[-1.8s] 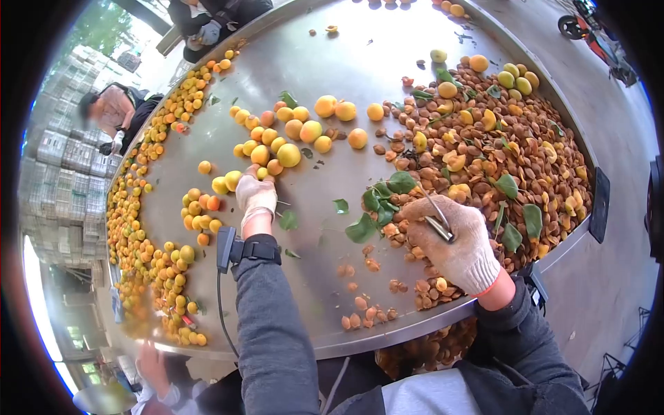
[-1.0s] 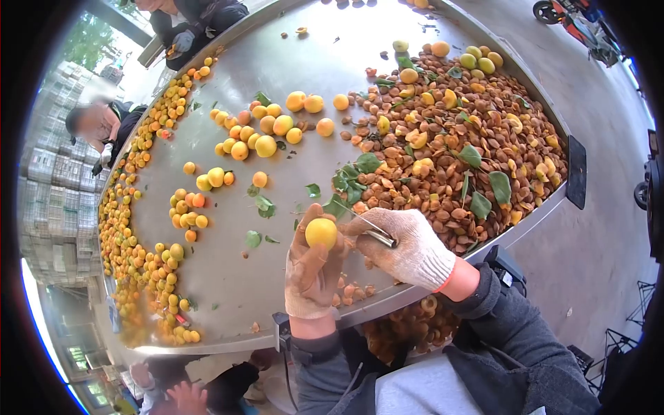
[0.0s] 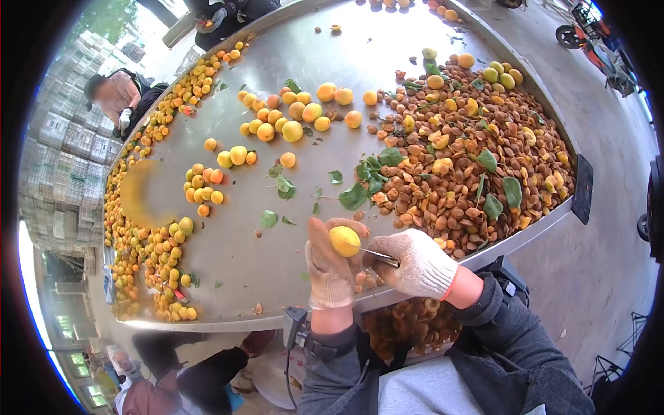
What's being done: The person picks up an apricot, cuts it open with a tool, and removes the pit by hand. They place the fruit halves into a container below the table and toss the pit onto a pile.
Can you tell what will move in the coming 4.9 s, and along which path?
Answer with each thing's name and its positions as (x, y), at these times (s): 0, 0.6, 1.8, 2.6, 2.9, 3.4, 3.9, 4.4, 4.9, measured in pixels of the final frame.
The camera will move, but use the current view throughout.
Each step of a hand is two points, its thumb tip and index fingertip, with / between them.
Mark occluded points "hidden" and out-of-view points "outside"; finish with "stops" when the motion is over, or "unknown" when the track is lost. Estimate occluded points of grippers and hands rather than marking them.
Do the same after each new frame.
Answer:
curved knife with red handle: (378, 255) (387, 242) hidden (395, 197) (400, 180) (427, 241) (512, 161) (472, 195) (506, 157)
yellow apricot: (344, 241) (365, 231) (365, 222) (319, 196) (396, 205) (343, 206) (409, 220) (416, 225) (423, 229)
left hand: (303, 215)/(359, 232) (350, 225)/(362, 219) (383, 231)/(357, 211) (342, 204)/(327, 183) (383, 217)/(371, 190) (314, 195)/(339, 176) (395, 201)/(411, 198) (393, 216)/(395, 217) (413, 213)/(419, 204)
right hand: (375, 264)/(365, 258) (380, 261)/(376, 255) (398, 234)/(392, 223) (393, 233)/(389, 236) (376, 205)/(375, 192) (420, 270)/(407, 263) (460, 160)/(463, 143) (410, 206)/(411, 185) (458, 157)/(459, 146)

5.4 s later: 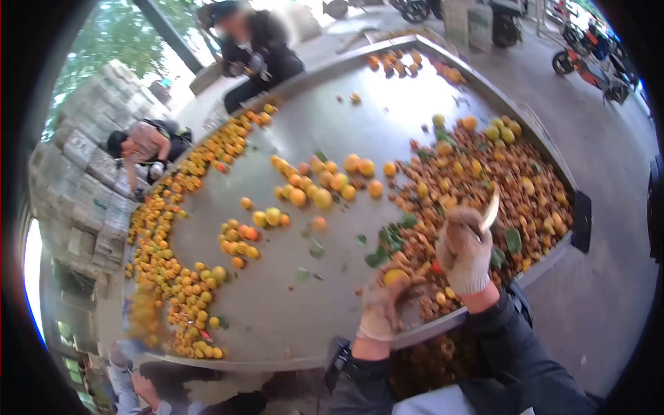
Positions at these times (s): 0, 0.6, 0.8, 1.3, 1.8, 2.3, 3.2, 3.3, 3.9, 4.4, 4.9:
curved knife with red handle: (486, 221) (494, 232) (483, 250) (472, 225) (450, 224) (420, 236) (399, 261) (397, 280) (437, 242) (447, 215) (399, 267)
yellow apricot: (395, 278) (415, 289) (416, 289) hidden hidden hidden (376, 279) (378, 279) hidden hidden hidden
small orange apricot: (319, 223) (319, 223) (319, 223) (319, 223) (319, 223) (319, 223) (319, 223) (319, 223) (319, 223) (321, 224) (361, 259)
left hand: (405, 276)/(399, 260) (401, 269)/(417, 270) (404, 270)/(420, 270) (407, 272)/(411, 260) (418, 281)/(413, 263) (418, 275)/(416, 264) (361, 263)/(370, 252) (364, 262)/(376, 252) (402, 306)/(412, 292) (322, 223)/(314, 215) (353, 263)/(356, 245)
right hand: (452, 225)/(452, 217) (453, 234)/(451, 226) (438, 252)/(436, 241) (438, 240)/(433, 232) (422, 236)/(416, 228) (404, 271)/(395, 259) (413, 272)/(410, 261) (405, 284)/(399, 271) (422, 243)/(426, 241) (431, 228)/(428, 226) (395, 283)/(388, 279)

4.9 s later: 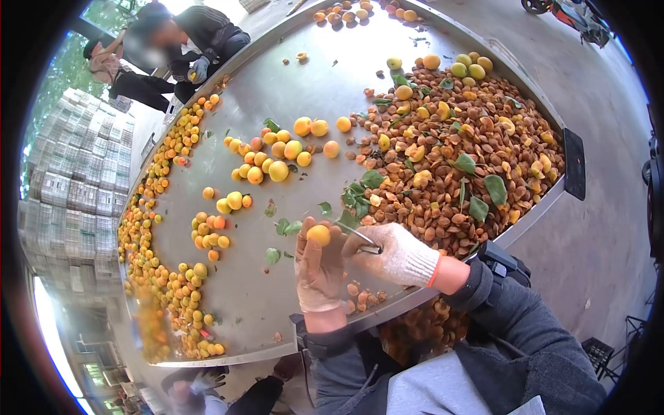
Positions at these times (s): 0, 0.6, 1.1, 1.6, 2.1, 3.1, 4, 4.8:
curved knife with red handle: (360, 239) (359, 255) (361, 257) (359, 259) (394, 224) (383, 260) (387, 277) (389, 272)
small orange apricot: (319, 236) (330, 240) (345, 248) (352, 255) (329, 243) hidden hidden hidden
left hand: (308, 243)/(310, 220) (312, 245)/(328, 220) (343, 249)/(331, 230) (363, 262)/(342, 237) (337, 251)/(321, 228) (385, 250)/(383, 234) (377, 282)/(358, 256) (379, 281)/(370, 257)
right hand: (358, 258)/(351, 254) (358, 268)/(346, 251) (358, 267)/(342, 254) (357, 282)/(351, 277) (377, 252)/(366, 246) (377, 277)/(377, 254) (371, 283)/(374, 264) (373, 281)/(376, 259)

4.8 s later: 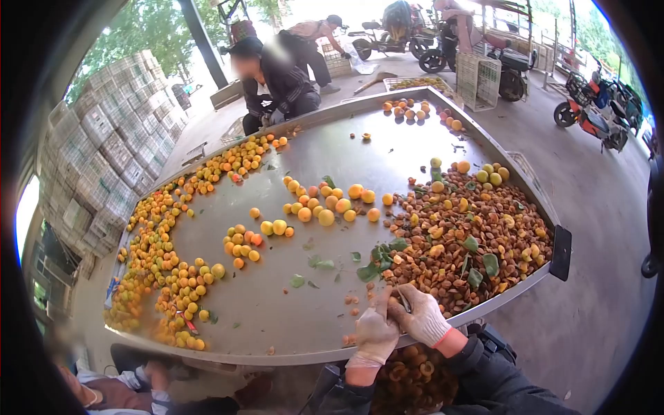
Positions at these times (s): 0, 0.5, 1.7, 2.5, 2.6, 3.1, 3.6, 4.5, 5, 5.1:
curved knife with red handle: (403, 301) (401, 301) (402, 301) (402, 301) (402, 300) (408, 298) (409, 298) (410, 287) (423, 257) (425, 261)
small orange apricot: hidden hidden hidden hidden hidden hidden hidden (399, 290) (377, 275) (371, 273)
left hand: (392, 310)/(390, 289) (395, 309)/(389, 289) (395, 307)/(391, 289) (394, 307)/(390, 289) (394, 307)/(390, 288) (395, 304)/(391, 289) (399, 309)/(396, 293) (397, 304)/(391, 280) (374, 285)/(377, 262) (367, 278)/(369, 258)
right hand: (390, 304)/(394, 292) (391, 305)/(398, 294) (392, 303)/(396, 290) (390, 303)/(395, 291) (391, 303)/(396, 290) (393, 302)/(399, 290) (394, 307)/(399, 294) (396, 297)/(398, 280) (407, 275)/(401, 272) (409, 281)/(403, 280)

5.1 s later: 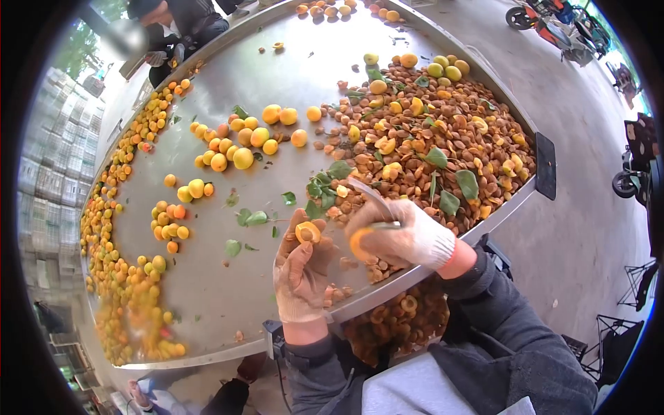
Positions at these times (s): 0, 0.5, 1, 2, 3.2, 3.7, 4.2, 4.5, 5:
curved knife with red handle: (381, 207) (469, 158) (449, 191) (339, 233) (459, 229) (480, 197) (509, 183) (508, 192) (470, 205)
small orange apricot: (307, 233) (350, 235) (357, 232) hidden hidden hidden hidden hidden hidden
left hand: (303, 245)/(299, 211) (337, 235)/(345, 218) (362, 231)/(355, 212) (327, 232)/(330, 212) (384, 327)/(381, 319) (352, 302)/(341, 293) (383, 307)/(369, 309) (408, 304)/(407, 303) (424, 358)/(430, 333)
right hand: (362, 246)/(352, 240) (422, 164)/(418, 143) (396, 195)/(388, 184) (330, 243)/(330, 224) (456, 248)/(436, 216) (476, 213)/(465, 195) (511, 199)/(497, 184) (515, 202)/(501, 182) (467, 178)/(451, 186)

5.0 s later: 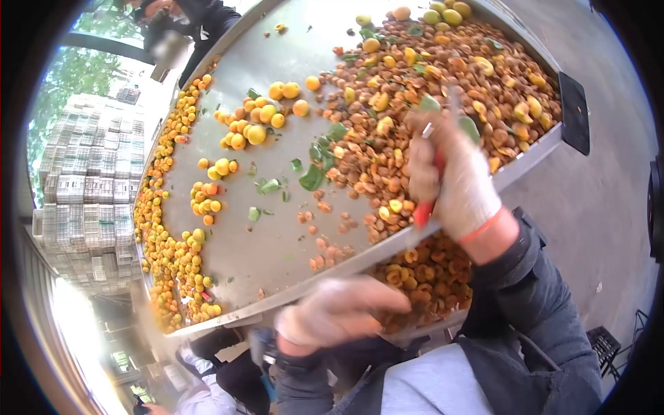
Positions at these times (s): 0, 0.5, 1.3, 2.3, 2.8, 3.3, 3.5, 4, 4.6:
curved knife with red handle: (441, 150) (396, 117) (358, 128) (332, 158) (315, 199) (322, 194) (324, 188) (326, 192) (317, 195)
large yellow-green apricot: (255, 135) (255, 135) (287, 155) (275, 189) (273, 188) (292, 180) (297, 182) (293, 185) (289, 188)
left hand: (379, 329)/(397, 302) (257, 147)/(244, 143) (299, 155)/(283, 148) (263, 195)/(278, 177) (256, 197)/(271, 174) (291, 186)/(290, 168) (306, 190)/(282, 166) (309, 193)/(280, 169) (307, 194)/(279, 172)
right hand: (430, 119)/(413, 130) (369, 136)/(362, 134) (334, 147)/(330, 147) (315, 188)/(311, 182) (310, 217)/(305, 208) (313, 203)/(306, 193) (323, 205)/(310, 194) stops

